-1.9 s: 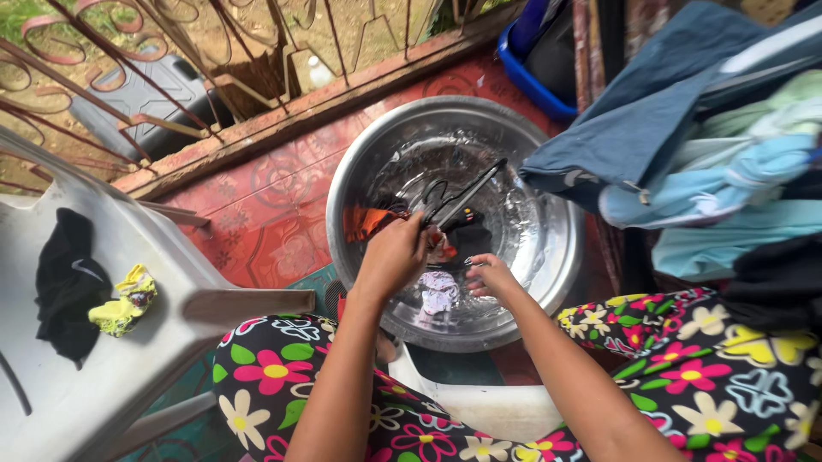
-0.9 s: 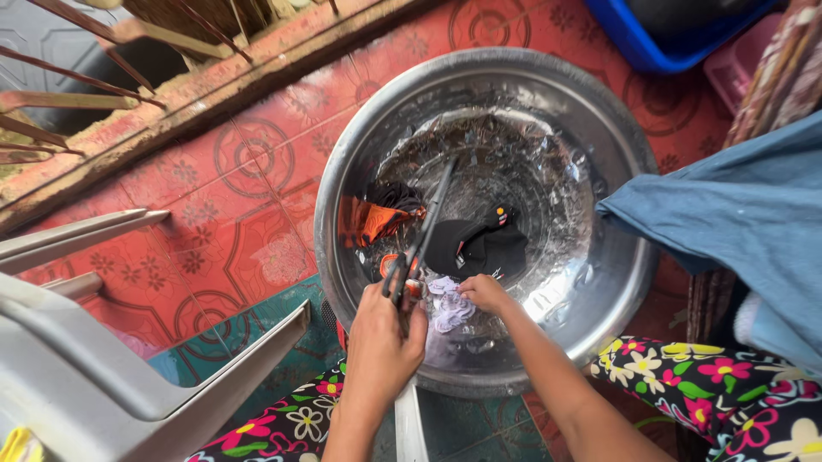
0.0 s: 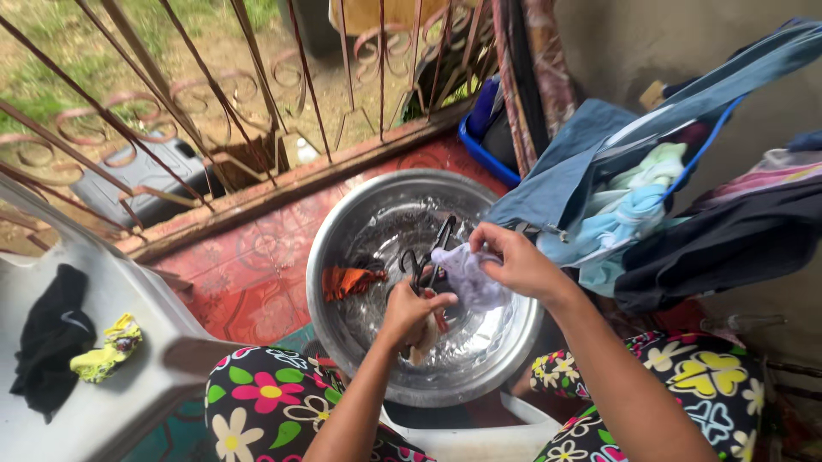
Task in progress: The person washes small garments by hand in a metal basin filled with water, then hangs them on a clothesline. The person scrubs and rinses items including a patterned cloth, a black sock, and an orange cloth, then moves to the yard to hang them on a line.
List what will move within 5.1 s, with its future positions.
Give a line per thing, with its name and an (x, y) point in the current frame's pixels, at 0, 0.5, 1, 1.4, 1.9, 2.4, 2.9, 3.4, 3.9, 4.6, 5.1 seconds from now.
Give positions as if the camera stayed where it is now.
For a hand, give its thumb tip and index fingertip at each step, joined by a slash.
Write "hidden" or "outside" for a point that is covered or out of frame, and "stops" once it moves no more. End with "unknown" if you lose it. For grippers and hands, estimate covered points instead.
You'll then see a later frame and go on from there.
black hanger with beige and orange garments: (429, 276) (394, 254) (351, 245) (376, 249) (408, 301) (373, 283) (375, 280) (377, 281) (401, 288) (394, 268) (409, 277)
lavender patterned underwear: (470, 276) (456, 298) (429, 364) (425, 342) (445, 314) (426, 308) (475, 320) (457, 335) (486, 293) (493, 283) (446, 279)
left hand: (447, 298)/(432, 276) (407, 276)/(398, 270) (364, 262)/(363, 256) (383, 275)/(388, 269) (421, 297)/(426, 300) (378, 268)/(382, 273) (374, 270)/(384, 278) (382, 281)/(387, 295) (407, 291)/(393, 296) (388, 257)/(382, 253) (404, 264)/(402, 262)
right hand: (484, 266)/(474, 252) (511, 247)/(515, 241) (494, 297)/(488, 308) (468, 312)/(467, 295) (469, 258)/(455, 264) (455, 310)/(451, 302) (520, 272)/(484, 283) (478, 307)/(443, 286) (503, 256)/(491, 258) (489, 258)/(482, 260) (443, 257)/(432, 252)

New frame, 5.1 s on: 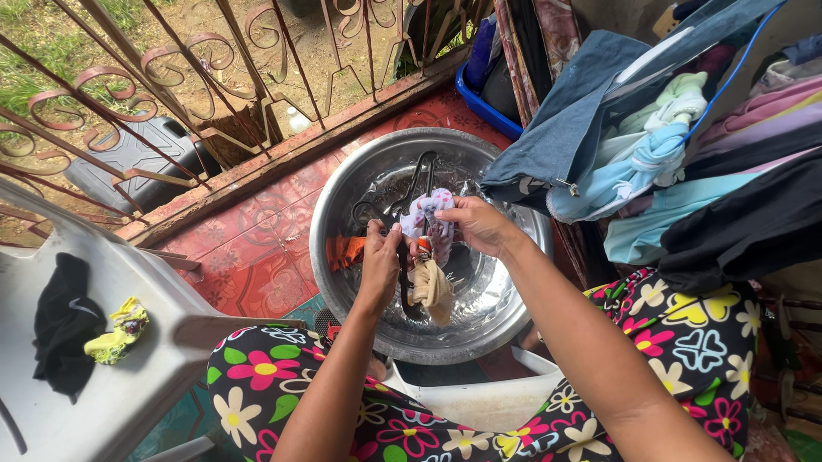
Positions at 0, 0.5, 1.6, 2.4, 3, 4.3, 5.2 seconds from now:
black hanger with beige and orange garments: (405, 237) (399, 236) (381, 235) (415, 239) (371, 216) (421, 243) (455, 245)
lavender patterned underwear: (429, 221) (476, 220) (449, 233) (490, 205) (421, 251) (426, 230) (430, 236)
left hand: (398, 224)/(395, 222) (386, 221)/(383, 216) (404, 234)/(390, 210) (444, 242)/(431, 231) (391, 208)/(392, 215) (432, 237)/(429, 236) (434, 265)/(422, 238)
right hand: (437, 213)/(425, 209) (482, 187)/(475, 197) (524, 175)/(500, 178) (493, 174)/(475, 174) (434, 260)/(424, 231) (439, 220)/(422, 216) (443, 224)/(429, 223)

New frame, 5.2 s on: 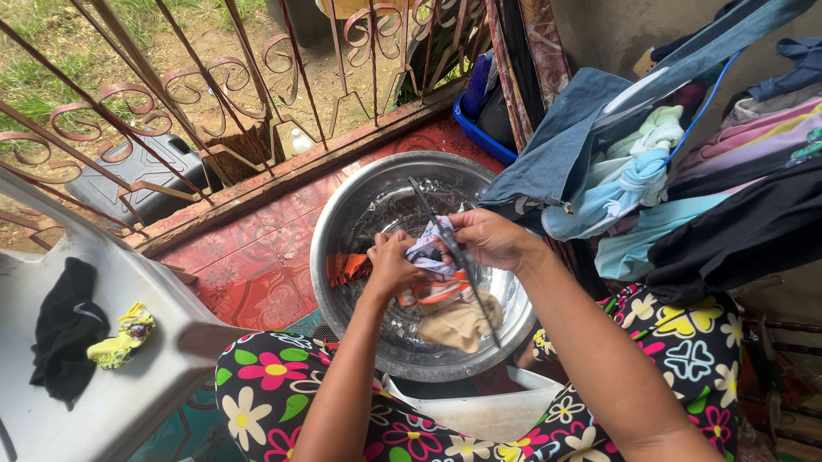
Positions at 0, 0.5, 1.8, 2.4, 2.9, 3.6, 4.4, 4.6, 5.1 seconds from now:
black hanger with beige and orange garments: (456, 257) (495, 262) (452, 287) (434, 282) (429, 291) (423, 293) (423, 262) (432, 265) (434, 263)
lavender patterned underwear: (432, 249) (443, 245) (443, 250) (454, 255) (452, 267) (442, 274) (435, 250) (451, 250) (448, 246)
left hand: (434, 278)/(423, 252) (414, 272)/(415, 253) (446, 278)/(441, 253) (436, 268)/(434, 256) (426, 276)/(432, 263) (423, 266)/(423, 255) (434, 260)/(430, 242) (437, 268)/(436, 245) (444, 264)/(441, 246)
right hand: (444, 236)/(431, 235) (476, 233)/(462, 227) (447, 274)/(439, 252) (454, 270)/(439, 264) (463, 286)/(447, 282) (443, 289)/(439, 265) (445, 258)/(443, 252) (471, 242)/(469, 236) (471, 246)/(472, 235)

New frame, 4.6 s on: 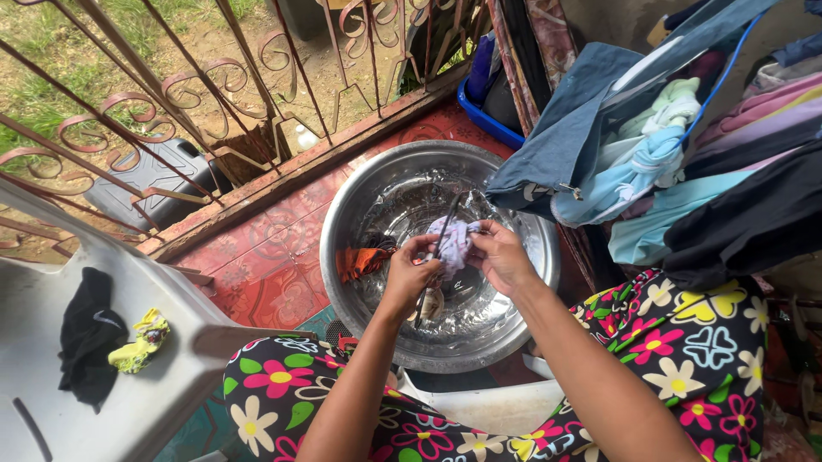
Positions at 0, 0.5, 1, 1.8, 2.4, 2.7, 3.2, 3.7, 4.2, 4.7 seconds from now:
black hanger with beige and orange garments: (434, 259) (436, 258) (428, 271) (413, 264) (421, 276) (412, 269) (400, 265) (411, 268) (442, 271) (446, 272)
lavender patterned underwear: (452, 244) (449, 240) (473, 253) (448, 265) (447, 251) (450, 249) (440, 257) (439, 261) (472, 273) (464, 268)
left hand: (439, 262)/(437, 239) (446, 258)/(442, 240) (429, 270)/(438, 266) (425, 239)/(426, 257) (433, 245)/(429, 259) (431, 245)/(427, 252) (409, 234)/(410, 229) (419, 237)/(429, 235) (449, 216)/(451, 227) (477, 210)/(460, 236)
right hand: (472, 234)/(470, 228) (472, 238)/(473, 228) (525, 214)/(529, 206) (483, 259)/(476, 259) (442, 283)/(446, 263) (491, 247)/(490, 246) (488, 279)/(488, 278) (447, 256)/(448, 254) (498, 247)/(496, 233) (475, 291)/(470, 256)

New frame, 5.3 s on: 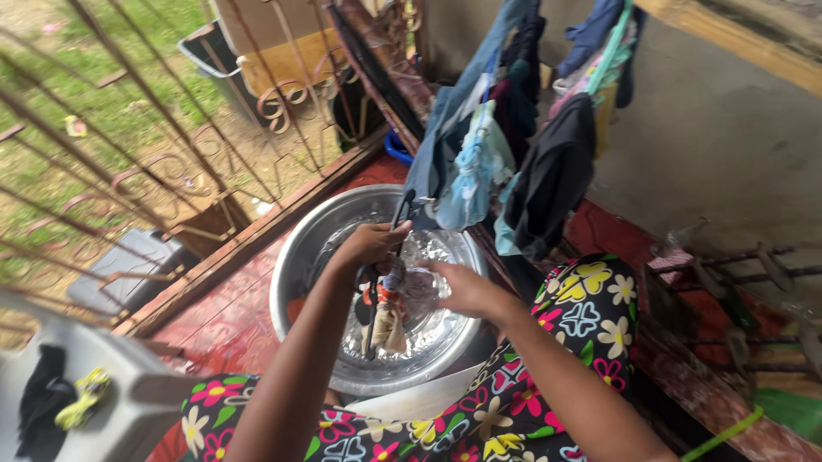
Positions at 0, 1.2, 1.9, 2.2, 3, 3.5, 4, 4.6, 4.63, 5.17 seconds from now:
black hanger with beige and orange garments: (383, 272) (391, 258) (399, 242) (399, 260) (402, 320) (418, 306) (406, 304) (449, 311) (451, 311) (491, 316)
lavender patterned underwear: (411, 285) (424, 266) hidden hidden (422, 316) (428, 297) (423, 301) (443, 297) (444, 297) (458, 345)
black underwear: (552, 177) (552, 166) (460, 233) (446, 256) (452, 274) (443, 281) (446, 280) (442, 252) (440, 253) (431, 302)
left hand: (411, 224)/(399, 246) (408, 215)/(409, 207) (432, 245)/(416, 201) (433, 249)/(414, 213) (394, 263)/(401, 278) (416, 312)/(410, 281) (414, 313)/(409, 286) (391, 303)/(405, 281) (401, 304)/(400, 280) (447, 348)/(442, 292)
right hand: (429, 308)/(415, 266) (588, 98)/(597, 73) (471, 202)/(471, 181) (464, 220)/(476, 214) (428, 275)/(421, 272) (429, 272)/(426, 266) (458, 279)/(432, 264) (445, 263)/(430, 253) (445, 263)/(431, 254) (452, 295)/(434, 297)

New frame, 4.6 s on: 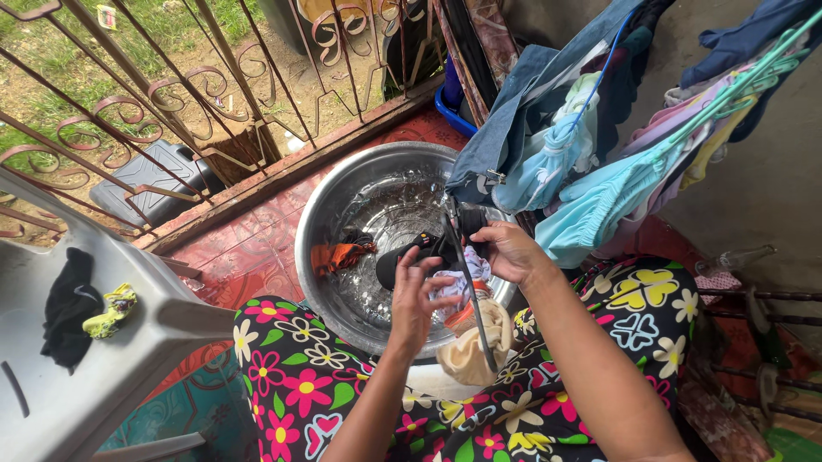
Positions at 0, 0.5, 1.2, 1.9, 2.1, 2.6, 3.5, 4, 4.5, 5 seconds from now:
black hanger with beige and orange garments: (469, 289) (514, 304) (532, 301) (521, 304) (515, 305) (462, 339) (457, 366) (462, 364) stops
lavender patterned underwear: (464, 273) (473, 327) (485, 325) (487, 316) (483, 317) (473, 342) (490, 357) (490, 362) (479, 370) (488, 370)
black underwear: (471, 227) (453, 277) (437, 296) (428, 290) (419, 280) (466, 303) (474, 309) (471, 310) (472, 300) (484, 299)
left hand: (421, 274)/(421, 247) (459, 325)/(461, 267) (442, 309)/(446, 279) (417, 317)/(410, 307) (412, 291)/(409, 293) (443, 299)/(448, 285) (458, 318)/(453, 318) (448, 312)/(443, 314) (467, 317)/(448, 324) (474, 327)/(457, 321)
right hand: (472, 238)/(459, 226) (477, 274)/(457, 273) (497, 260)/(480, 264) (499, 262)/(481, 262) (493, 271)/(479, 267) (480, 295)/(461, 281) (471, 332)/(449, 306) (485, 325)/(476, 316) (480, 317)/(483, 319) (491, 328)/(493, 327)

